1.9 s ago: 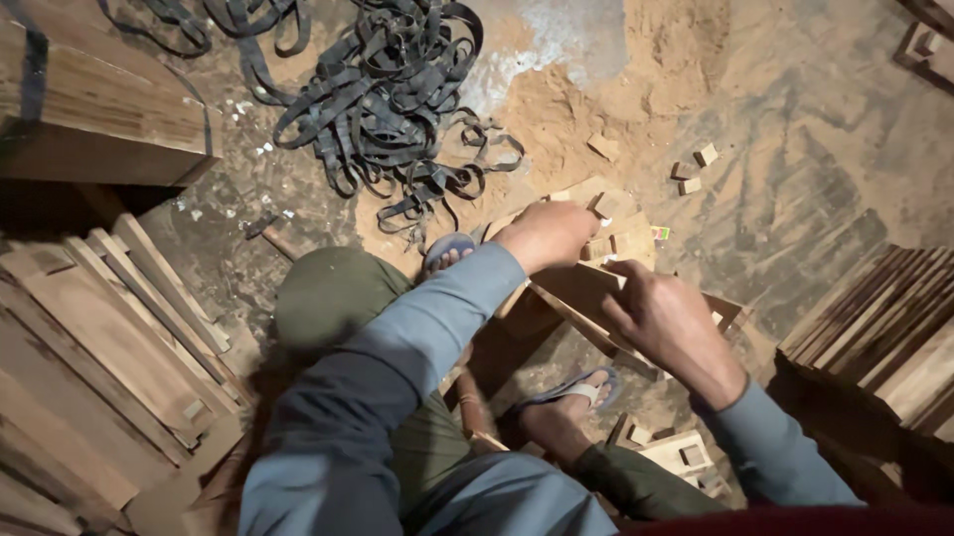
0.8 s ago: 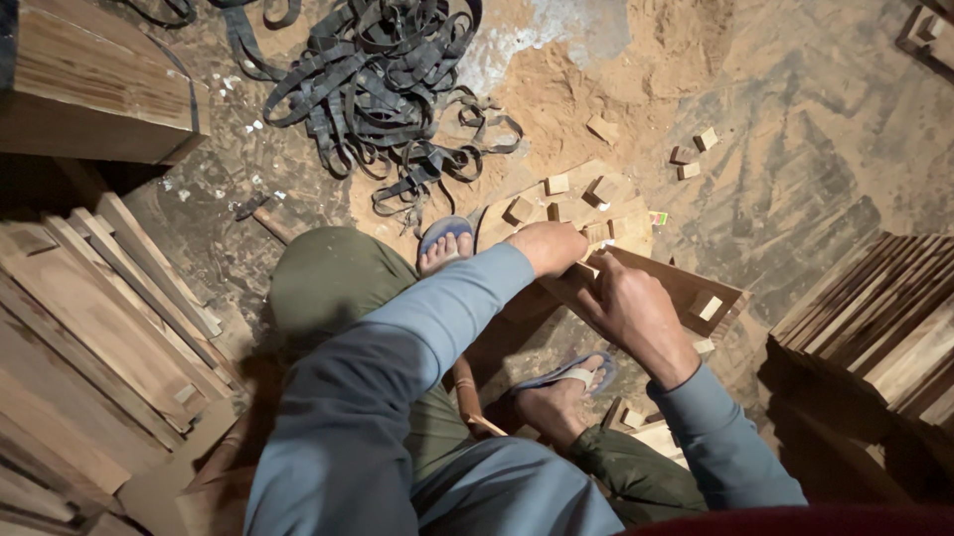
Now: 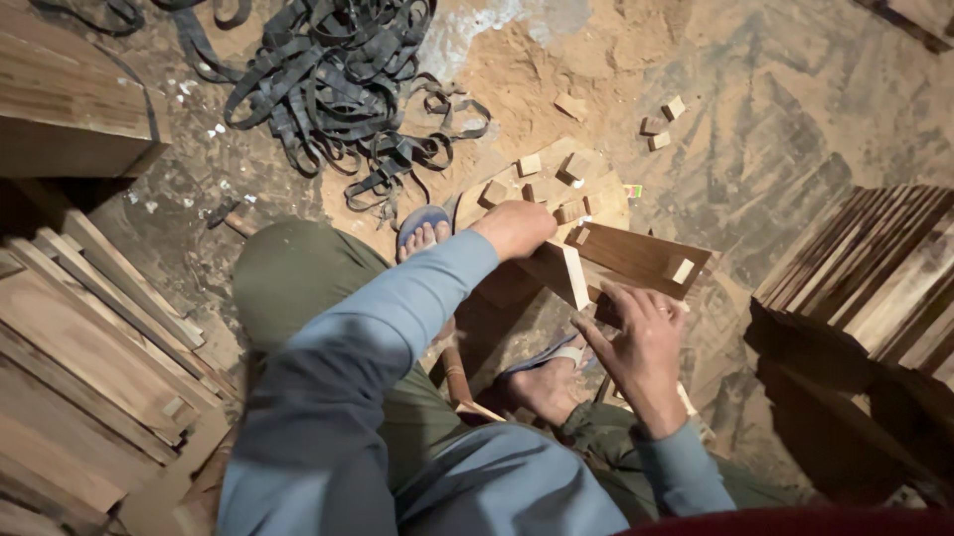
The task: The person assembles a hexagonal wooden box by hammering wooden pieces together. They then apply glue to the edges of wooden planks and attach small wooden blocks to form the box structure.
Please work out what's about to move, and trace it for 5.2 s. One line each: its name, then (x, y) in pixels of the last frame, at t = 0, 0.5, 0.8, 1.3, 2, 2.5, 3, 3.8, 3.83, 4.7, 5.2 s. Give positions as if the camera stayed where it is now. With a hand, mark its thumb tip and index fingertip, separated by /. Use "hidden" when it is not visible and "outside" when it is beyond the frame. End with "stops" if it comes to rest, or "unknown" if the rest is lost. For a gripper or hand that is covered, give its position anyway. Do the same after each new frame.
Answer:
wooden box side panel: (555, 271) (544, 264) (539, 259) (533, 256) (536, 253) (568, 286) stops
left hand: (530, 236)/(533, 238) (521, 229)/(530, 230) (514, 226)/(533, 227) (502, 225)/(527, 225) (508, 222)/(537, 219) (510, 262)/(556, 222) (575, 309)/(599, 292) (583, 310)/(615, 277) (582, 309)/(615, 278) (538, 344)/(576, 334) (538, 356)/(572, 350)
right hand: (575, 321)/(605, 282) (566, 310)/(583, 290) (561, 310)/(576, 290) (558, 305)/(571, 291) (550, 307)/(577, 275) (635, 342)/(664, 315) (613, 328)/(622, 306) (697, 419)/(715, 421) (724, 447)/(737, 452) (595, 456)/(615, 469) (609, 467)/(626, 466)

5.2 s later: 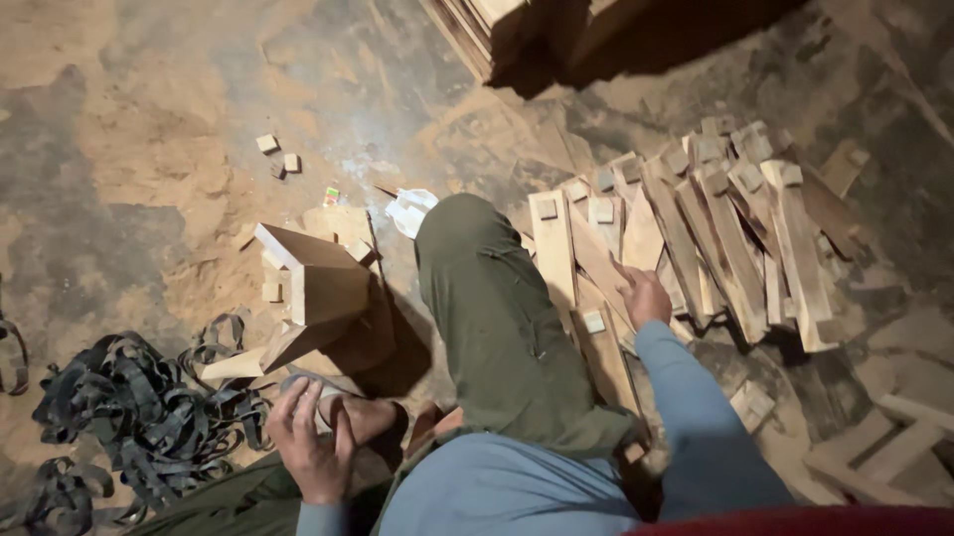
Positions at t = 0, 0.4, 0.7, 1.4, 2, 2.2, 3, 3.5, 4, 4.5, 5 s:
long tapered wooden plank: hidden outside outside outside outside outside (28, 344) (58, 360) outside outside outside
flat glue spreader: (428, 237) (428, 237) (428, 237) (428, 237) hidden hidden (419, 216) (421, 216) (419, 224) (292, 181) (82, 267)
left hand: (337, 400)/(315, 383) (363, 419)/(348, 395) (396, 405)/(387, 399) (405, 372)/(390, 367) (184, 225)/(156, 189) (65, 337)/(138, 271) (93, 395)/(141, 338) (77, 400)/(80, 367) (115, 360)/(129, 315) (183, 337)/(203, 289) (152, 366)/(170, 304)
right hand: (617, 286)/(623, 267) (603, 185)/(611, 186) (537, 3)/outside outside (349, 263)/(338, 230) (359, 314)/(335, 270) (425, 229)/(432, 221) (438, 234)/(435, 231) (429, 229)/(429, 224) (370, 199)/(345, 183) (204, 273)/(167, 230)

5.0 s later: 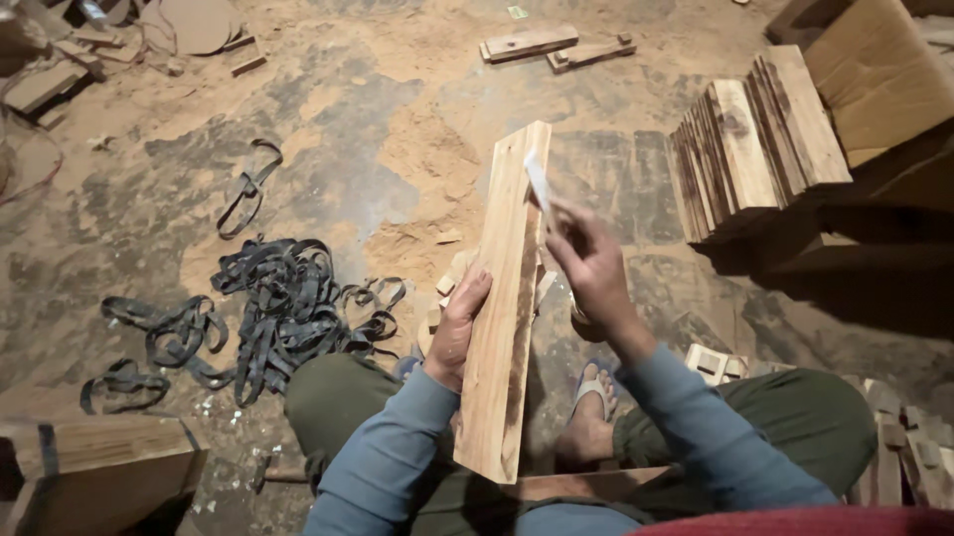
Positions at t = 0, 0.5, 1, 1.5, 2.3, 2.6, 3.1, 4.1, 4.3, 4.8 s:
long tapered wooden plank: (504, 302) (493, 299) (500, 312) (504, 307) (450, 294) (446, 294) (468, 292) (474, 260) (469, 262) (480, 278)
flat glue spreader: (540, 191) (528, 418) (594, 150) (622, 97) (602, 309) (597, 307) (599, 313) (531, 427) (547, 428) (515, 263)
left hand: (489, 272)/(511, 245) (470, 274)/(493, 240) (480, 288)/(519, 255) (483, 287)/(515, 261) (427, 297)/(456, 302) (425, 290)/(448, 283) (452, 277)/(474, 276) (451, 251)/(465, 222) (450, 245)/(464, 216) (462, 258)/(481, 231)
right hand: (548, 240)/(552, 202) (576, 434)/(556, 413) (619, 186)/(613, 159) (647, 154)/(650, 122) (597, 318)/(602, 321) (588, 316)/(589, 322) (603, 311)/(594, 311) (578, 466)/(549, 430) (594, 464)/(563, 437) (571, 293)/(545, 273)

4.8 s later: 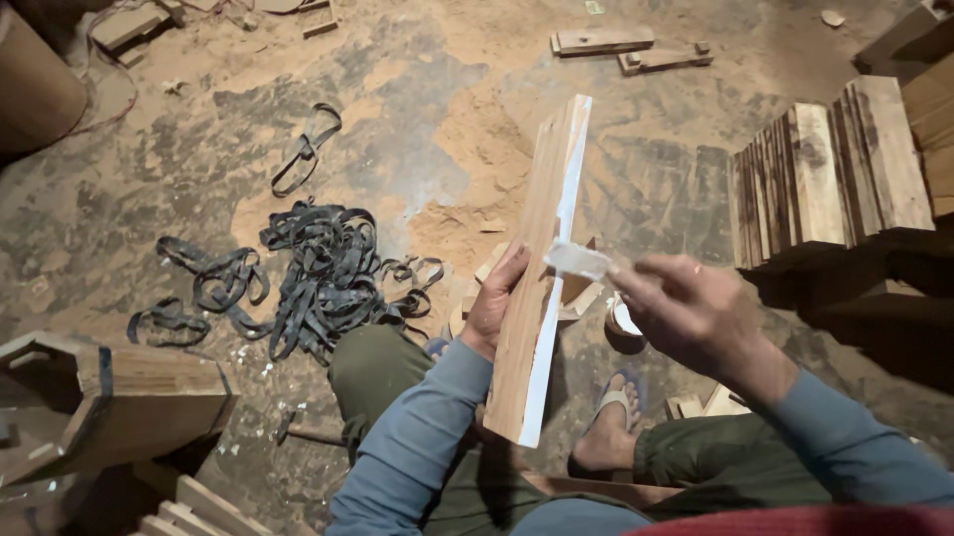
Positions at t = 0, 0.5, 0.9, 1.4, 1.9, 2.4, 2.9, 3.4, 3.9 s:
long tapered wooden plank: (540, 272) (532, 282) (533, 284) (522, 285) (524, 287) (524, 282) (527, 286) (528, 278) (524, 262)
flat glue spreader: (584, 264) (559, 344) (588, 181) (574, 300) (602, 126) (635, 75) (621, 92) (573, 264) (535, 359)
left hand: (526, 250)/(547, 226) (520, 255)/(542, 231) (522, 258)/(545, 233) (509, 257)/(534, 239) (513, 253)/(539, 235) (513, 256)/(537, 231) (517, 256)/(545, 236) (516, 250)/(542, 238) (509, 239)/(532, 238)
right hand: (636, 302)/(616, 278) (618, 365)/(590, 346) (615, 235)/(609, 201) (625, 324)/(603, 307) (632, 174)/(628, 139) (659, 120)/(658, 88) (649, 137)/(644, 105) (612, 312)/(604, 282) (568, 401)/(559, 365)

